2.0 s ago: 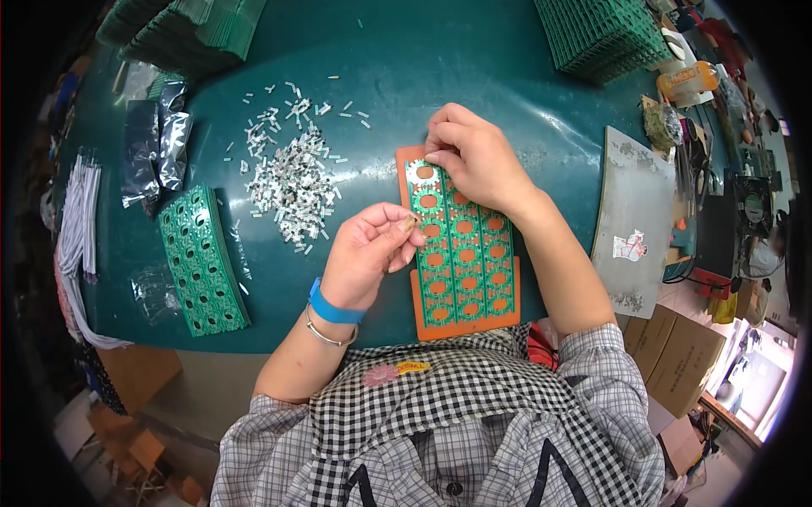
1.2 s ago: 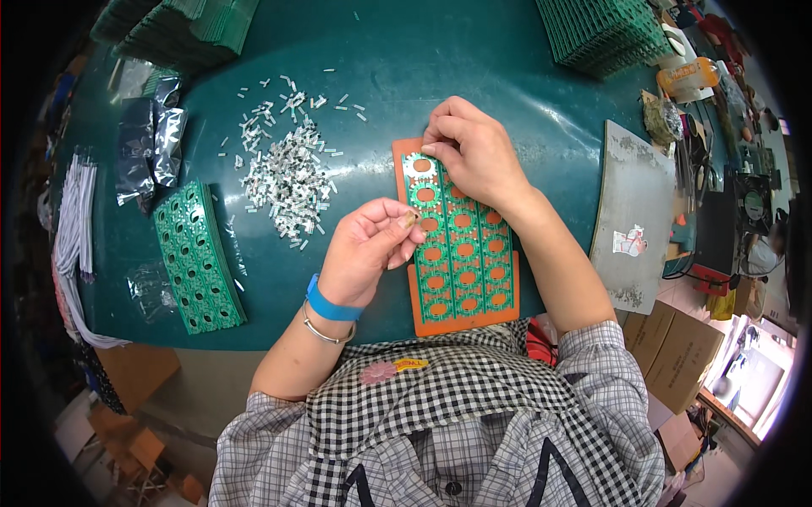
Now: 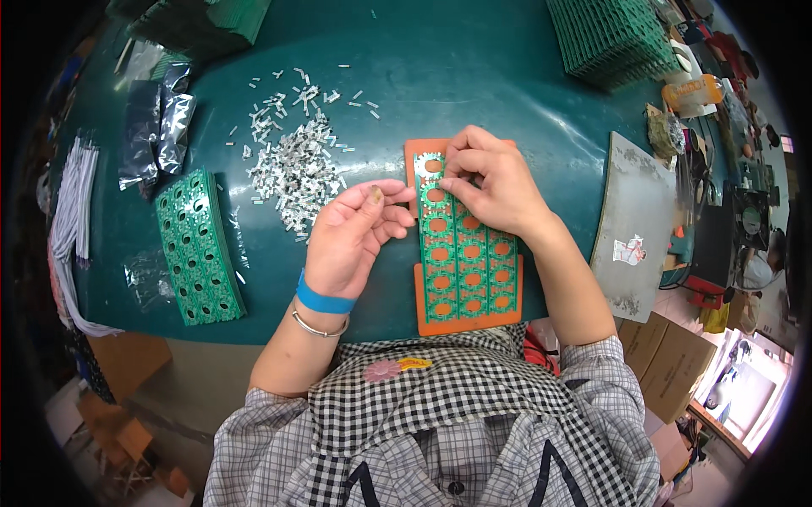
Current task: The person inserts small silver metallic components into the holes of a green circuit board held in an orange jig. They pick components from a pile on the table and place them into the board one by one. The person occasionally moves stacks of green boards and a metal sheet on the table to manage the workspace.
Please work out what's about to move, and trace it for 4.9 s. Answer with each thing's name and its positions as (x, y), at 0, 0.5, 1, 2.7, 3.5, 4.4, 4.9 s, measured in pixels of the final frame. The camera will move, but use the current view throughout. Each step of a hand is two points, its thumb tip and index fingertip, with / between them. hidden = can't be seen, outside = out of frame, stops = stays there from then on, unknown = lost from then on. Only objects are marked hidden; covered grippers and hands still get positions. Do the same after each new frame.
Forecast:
small silver component: hidden hidden hidden hidden (415, 220) (436, 248) (444, 268)
left hand: (374, 191)/(399, 186) (405, 213)/(421, 215) (422, 227)/(434, 213) (435, 247)/(435, 242) (387, 210)/(402, 202) (413, 246)/(421, 236) (381, 235)/(391, 205)
right hand: (445, 180)/(452, 176) (444, 177)/(449, 172) (439, 203)/(443, 192) (447, 242)/(451, 235) (451, 237)/(457, 232) (447, 250)/(455, 242) (453, 269)/(455, 264)

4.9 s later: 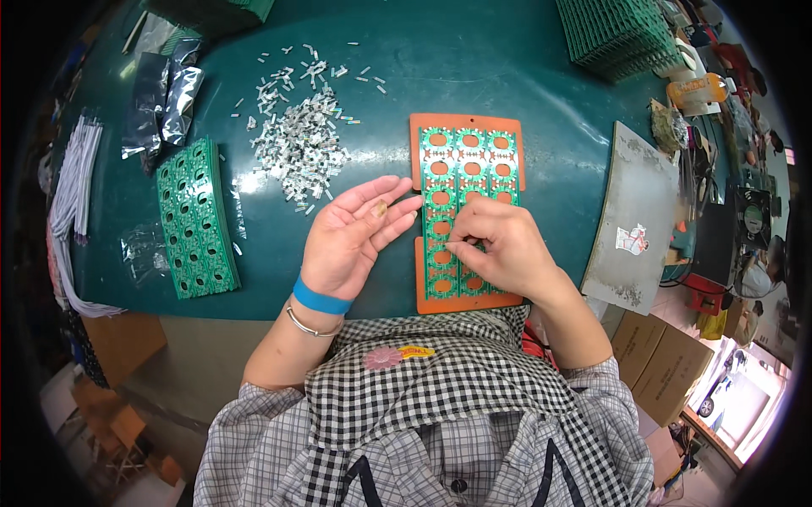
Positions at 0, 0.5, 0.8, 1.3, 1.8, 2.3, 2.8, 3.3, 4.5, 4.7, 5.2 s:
bunch of small silver components: hidden hidden hidden hidden (316, 171) (333, 181) (362, 202) (362, 196) (437, 236) (434, 230) (422, 221)
left hand: (383, 206)/(394, 178) (400, 220)/(399, 179) (411, 241)/(398, 166) (310, 183)/(306, 152) (312, 168)/(311, 162) (329, 182)/(336, 175) (354, 197)/(363, 205) (350, 198)/(360, 197) (430, 232)/(431, 230) (427, 223)/(433, 219) (412, 219)/(418, 219)
right hand: (455, 246)/(457, 241) (450, 250)/(454, 243) (437, 252)/(446, 243) (464, 276)/(469, 272) (461, 274)/(466, 271) (457, 274)/(462, 268) (458, 276)/(463, 270) (461, 276)/(462, 269) (478, 166)/(480, 166) (486, 120)/(487, 121) (483, 123)/(485, 123)

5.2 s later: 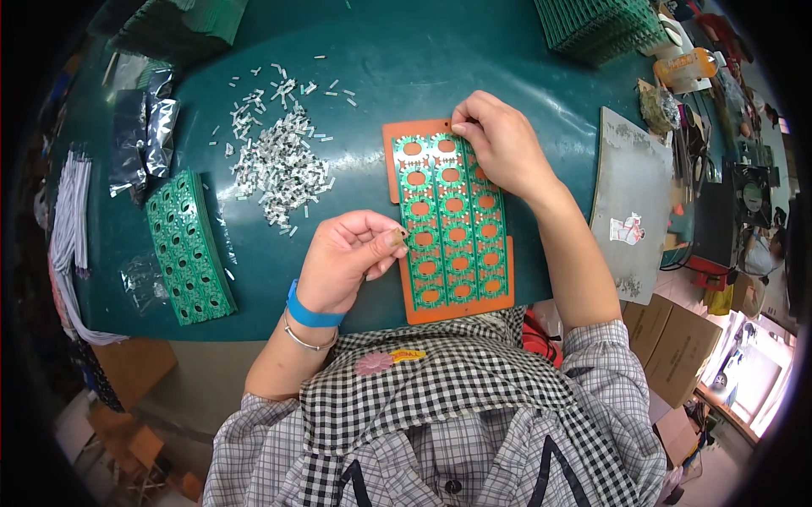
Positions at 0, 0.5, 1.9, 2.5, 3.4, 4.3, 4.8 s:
bunch of small silver components: (403, 233) (405, 232) (406, 228) (427, 244) (418, 238) (418, 228) hidden
left hand: (393, 233)/(399, 232) (391, 232)/(400, 229) (393, 230)/(404, 225) (419, 241)/(430, 239) (408, 235)/(416, 236) (406, 226)/(417, 221) (355, 253)/(355, 237)
right hand: (459, 124)/(462, 124) (460, 125)/(462, 123) (450, 144)/(458, 135) (463, 187)/(471, 179) (460, 156)/(466, 148) (449, 217)/(451, 213) (472, 187)/(479, 181)

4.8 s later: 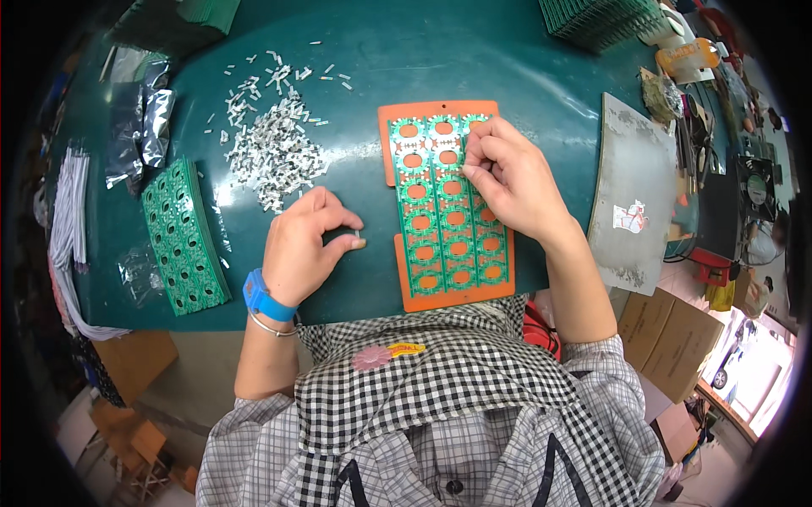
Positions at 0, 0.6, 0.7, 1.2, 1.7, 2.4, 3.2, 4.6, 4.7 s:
small silver component: (358, 234) (368, 224) (370, 226) (392, 220) (430, 248) (459, 205) hidden hidden hidden
left hand: (352, 239)/(351, 222) (354, 224)/(351, 224) (357, 224)/(357, 221) (382, 224)/(392, 205) (423, 246)/(425, 203) (360, 210)/(357, 164) (399, 230)/(373, 158) (271, 172)/(269, 172) (266, 173)/(267, 171)
right hand: (472, 170)/(479, 165) (474, 175)/(478, 169) (474, 174)/(478, 169) (461, 181)/(458, 163) (443, 245)/(450, 236) (465, 200)/(478, 195) (441, 231)/(448, 217) (478, 234)/(477, 226) (478, 235)/(476, 226)

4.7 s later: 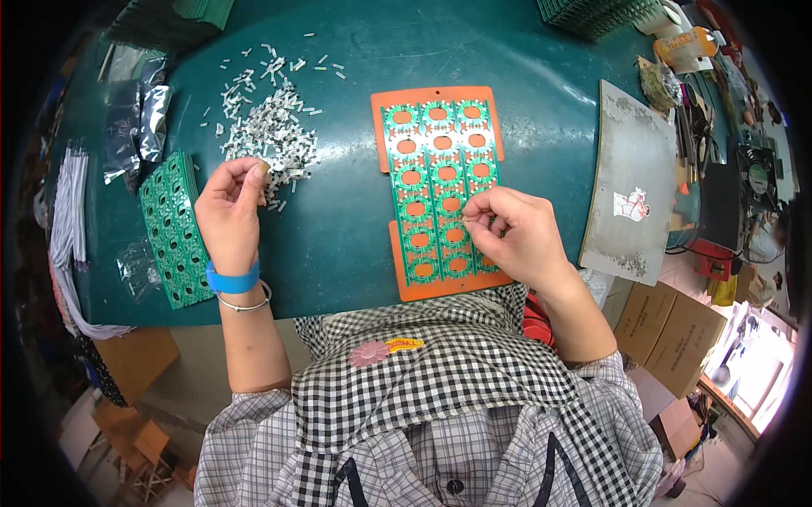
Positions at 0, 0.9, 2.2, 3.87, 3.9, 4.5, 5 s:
bunch of small silver components: (264, 166) (412, 233) (329, 201) (391, 222) (391, 222) (421, 228) (418, 211)
left hand: (260, 165)/(261, 163) (401, 235)/(406, 218) (322, 186)/(339, 166) (381, 223)/(393, 218) (381, 223)/(393, 219) (416, 226)/(426, 220) (411, 212)/(422, 209)
right hand: (474, 222)/(472, 213) (429, 229)/(434, 219) (477, 253)/(484, 251) (467, 254)/(474, 246) (467, 254)/(473, 247) (440, 224)/(446, 217) (482, 97)/(485, 97)

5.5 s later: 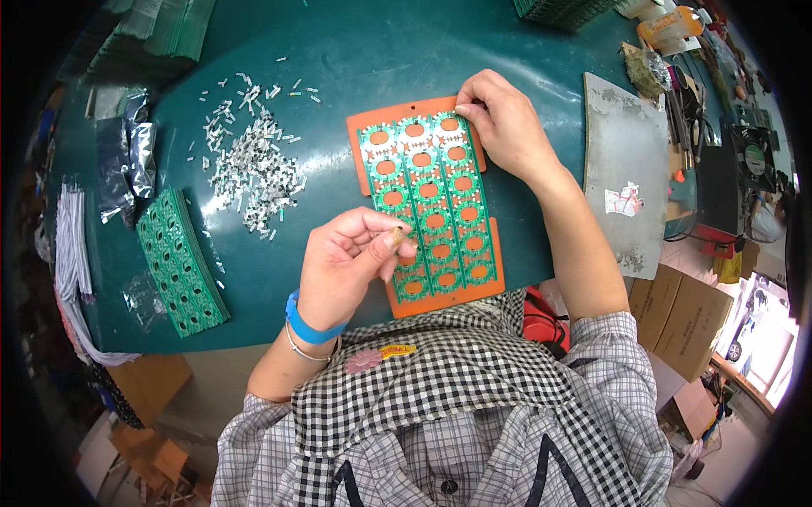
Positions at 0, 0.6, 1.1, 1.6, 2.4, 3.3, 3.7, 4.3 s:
bunch of small silver components: (402, 231) (407, 227) (433, 261) (400, 233) (389, 233) (385, 232) (406, 231) hidden
left hand: (394, 234)/(405, 229) (401, 229)/(413, 226) (425, 253)/(437, 257) (396, 232)/(417, 226) (385, 227)/(401, 226) (378, 231)/(390, 219) (396, 233)/(407, 224) (282, 185)/(278, 172)
right hand: (462, 106)/(466, 104) (455, 124)/(455, 112) (443, 240)/(446, 229) (469, 134)/(474, 128) (465, 135)/(467, 128) (462, 150)/(463, 132) (431, 231)/(432, 223) (477, 166)/(483, 158)

